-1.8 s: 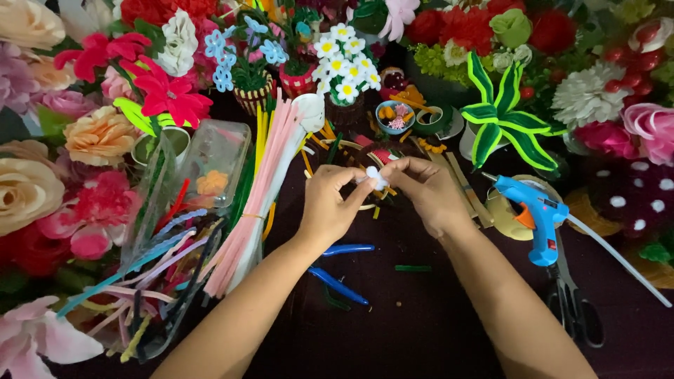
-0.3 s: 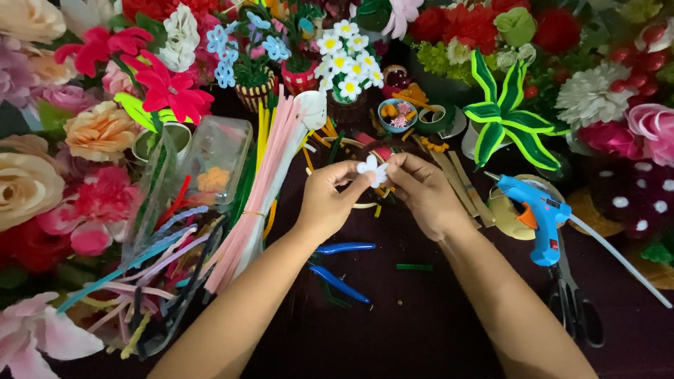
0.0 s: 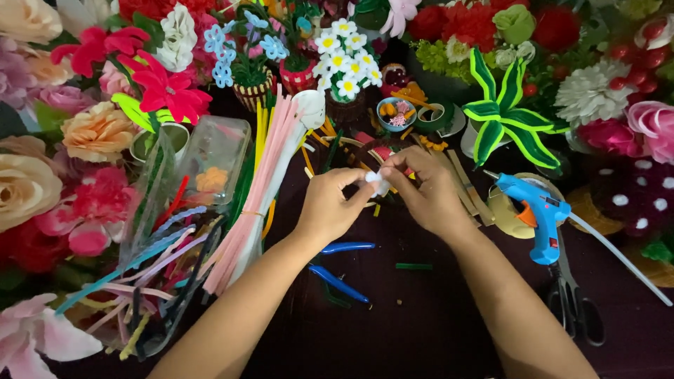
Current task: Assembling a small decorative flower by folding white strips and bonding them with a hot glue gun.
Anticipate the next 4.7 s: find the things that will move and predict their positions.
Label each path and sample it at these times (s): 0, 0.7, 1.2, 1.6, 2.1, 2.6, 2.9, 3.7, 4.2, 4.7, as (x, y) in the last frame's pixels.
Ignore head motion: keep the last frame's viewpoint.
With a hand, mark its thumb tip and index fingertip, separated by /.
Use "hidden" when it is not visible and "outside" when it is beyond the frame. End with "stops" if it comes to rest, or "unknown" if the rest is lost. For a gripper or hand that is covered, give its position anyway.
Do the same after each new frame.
small white pipe-cleaner flower: (377, 182) (374, 177) (368, 169) (371, 179) (370, 184) (374, 175) (372, 177) (375, 165) (372, 173) (373, 166)
left hand: (377, 184)/(378, 179) (368, 177)/(371, 170) (370, 174)/(374, 171) (372, 185)/(372, 184) (374, 186)/(378, 184) (373, 176)/(374, 176) (369, 180)/(372, 176) (374, 172)/(377, 163) (367, 177)/(370, 168) (366, 172)/(369, 159)
right hand: (383, 167)/(384, 169) (382, 165)/(379, 176) (380, 164)/(375, 170) (377, 174)/(374, 180) (376, 173)/(378, 168) stops

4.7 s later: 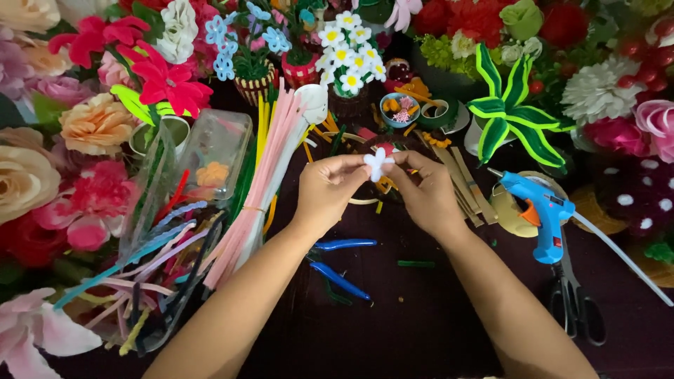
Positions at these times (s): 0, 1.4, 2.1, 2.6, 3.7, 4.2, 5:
small white pipe-cleaner flower: (377, 162) (374, 173) (375, 166) (373, 164) (369, 198) (379, 178) (392, 166)
brown ring with cream rim: (359, 171) (359, 171) (359, 171) (359, 171) (359, 171) (359, 171) (398, 152)
left hand: (370, 168)/(372, 156) (379, 178)/(376, 169) (373, 170)/(375, 159) (371, 170)/(372, 157) (330, 147)/(333, 133) (338, 150)/(340, 147) (407, 194)/(399, 170)
right hand: (383, 165)/(381, 165) (377, 170)/(375, 167) (378, 169)/(378, 162) (379, 168)/(381, 153) (378, 197)/(371, 187) (389, 178)/(386, 168) (398, 161)/(405, 158)

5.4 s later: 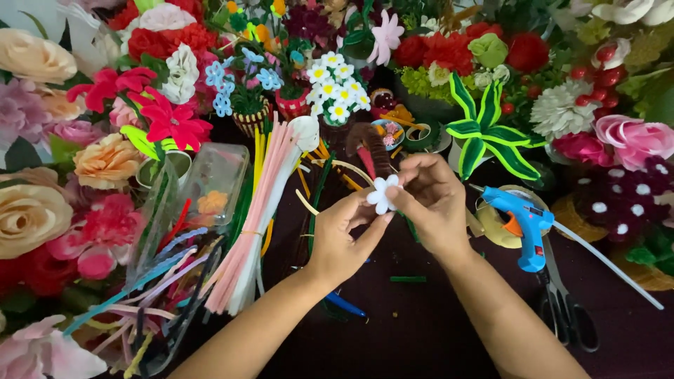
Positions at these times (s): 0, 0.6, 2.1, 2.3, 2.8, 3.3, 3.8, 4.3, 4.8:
small white pipe-cleaner flower: (383, 194) (375, 191) (351, 183) (367, 209) (371, 224) stops
short yellow pipe-cleaner piece: hidden hidden (381, 220) (408, 201) (373, 197) (369, 194) (372, 186) (369, 192) (365, 185)
brown ring with cream rim: (372, 160) (372, 168) (347, 194) stops
left hand: (395, 215)/(388, 193) (382, 213)/(380, 193) (344, 181)/(347, 163) (359, 201)/(368, 187) (369, 202)/(372, 195) (365, 203)/(367, 196) (368, 197)/(372, 192) (360, 197)/(363, 196) (362, 193)/(362, 192)
right hand: (387, 190)/(402, 167) (379, 188)/(390, 166) (387, 224)/(387, 223) (411, 206)/(415, 210) (382, 187)/(370, 190) (382, 182)/(375, 185) (374, 184)/(368, 187) (376, 184)/(374, 184) (380, 175)/(378, 173)

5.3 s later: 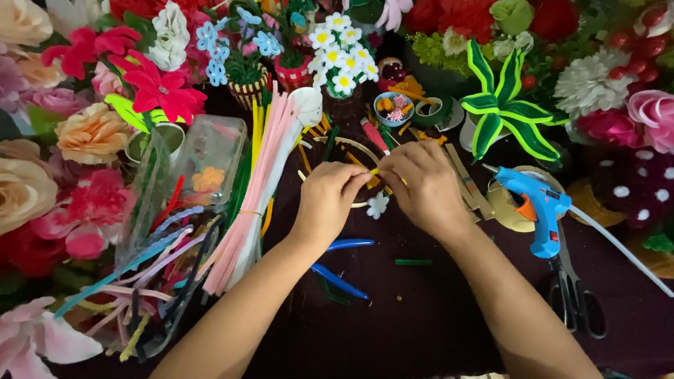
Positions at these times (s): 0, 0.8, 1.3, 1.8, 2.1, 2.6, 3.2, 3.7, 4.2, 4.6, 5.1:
left hand: (370, 174)/(369, 173) (371, 173)/(370, 171) (365, 170)/(366, 170) (371, 172)/(374, 173) (366, 169)/(367, 169) (370, 171)/(372, 169) (369, 170)/(371, 169) (367, 172)/(373, 170) (364, 169)/(370, 167) (367, 168)/(372, 160) (368, 165)/(370, 157)

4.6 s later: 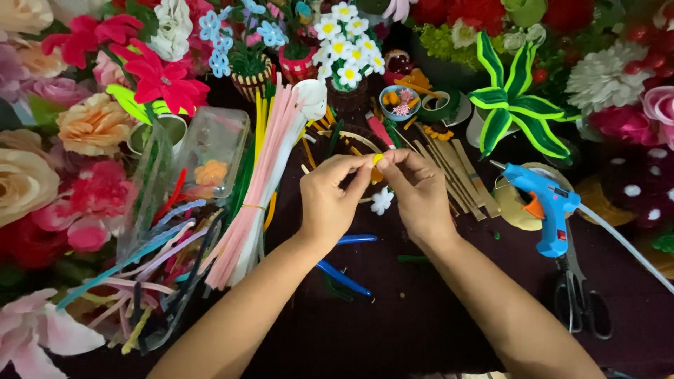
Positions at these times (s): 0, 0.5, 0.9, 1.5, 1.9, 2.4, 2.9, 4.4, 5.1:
small white pipe-cleaner flower: (381, 200) (381, 200) (381, 200) (381, 200) (381, 200) (381, 200) (384, 201) (355, 153) (360, 153)
short yellow pipe-cleaner piece: (377, 159) (376, 159) (376, 158) (362, 163) (366, 167) (377, 190) (402, 213) stops
blue hot glue gun: (544, 198) (544, 198) (544, 198) (544, 198) (541, 199) (557, 203) (528, 204) (406, 183) (406, 183)
left hand: (371, 164)/(376, 156) (372, 161)/(374, 153) (373, 158)/(380, 153) (359, 165)/(361, 157) (368, 173)/(369, 160) (376, 194)/(387, 184) (381, 208)/(387, 191) (349, 161)/(345, 132) (353, 163)/(349, 131)
right hand: (377, 158)/(373, 162) (373, 160)/(373, 162) (384, 159)/(381, 160) (529, 198)/(554, 188) (551, 211)/(536, 241) (571, 226)/(544, 218) (534, 237)/(519, 237) (407, 210)/(421, 171) (410, 206)/(421, 168)

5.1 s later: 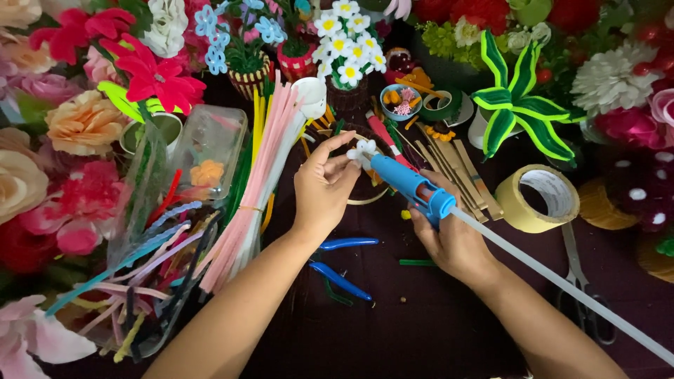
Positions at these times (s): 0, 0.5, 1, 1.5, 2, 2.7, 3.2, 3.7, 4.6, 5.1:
small white pipe-cleaner flower: (363, 154) (362, 151) (363, 151) (362, 150) (364, 152) (363, 151) (358, 148) (354, 144) (359, 148) (362, 150)
short yellow pipe-cleaner piece: (405, 215) (405, 215) (405, 215) (405, 215) (405, 215) (405, 215) (405, 215) (405, 215) (405, 215) (393, 186)
blue hot glue gun: (413, 186) (412, 188) (412, 188) (411, 189) (412, 189) (420, 185) (516, 181) (580, 206) (549, 197) (549, 197)
left hand: (356, 163)/(353, 131) (354, 162)/(350, 130) (353, 162)/(350, 130) (351, 163)/(349, 128) (355, 164)/(354, 130) (353, 165)/(351, 130) (352, 158)/(346, 130) (346, 155)/(338, 128) (352, 159)/(345, 131) (354, 162)/(348, 129)
right hand: (414, 209)/(427, 170) (410, 213)/(423, 175) (412, 211)/(426, 177) (417, 214)/(429, 179) (415, 220)/(428, 182) (408, 212)/(430, 210) (524, 204)/(510, 189) (584, 208)/(572, 247) (525, 204)/(530, 204) (401, 209)/(402, 209)

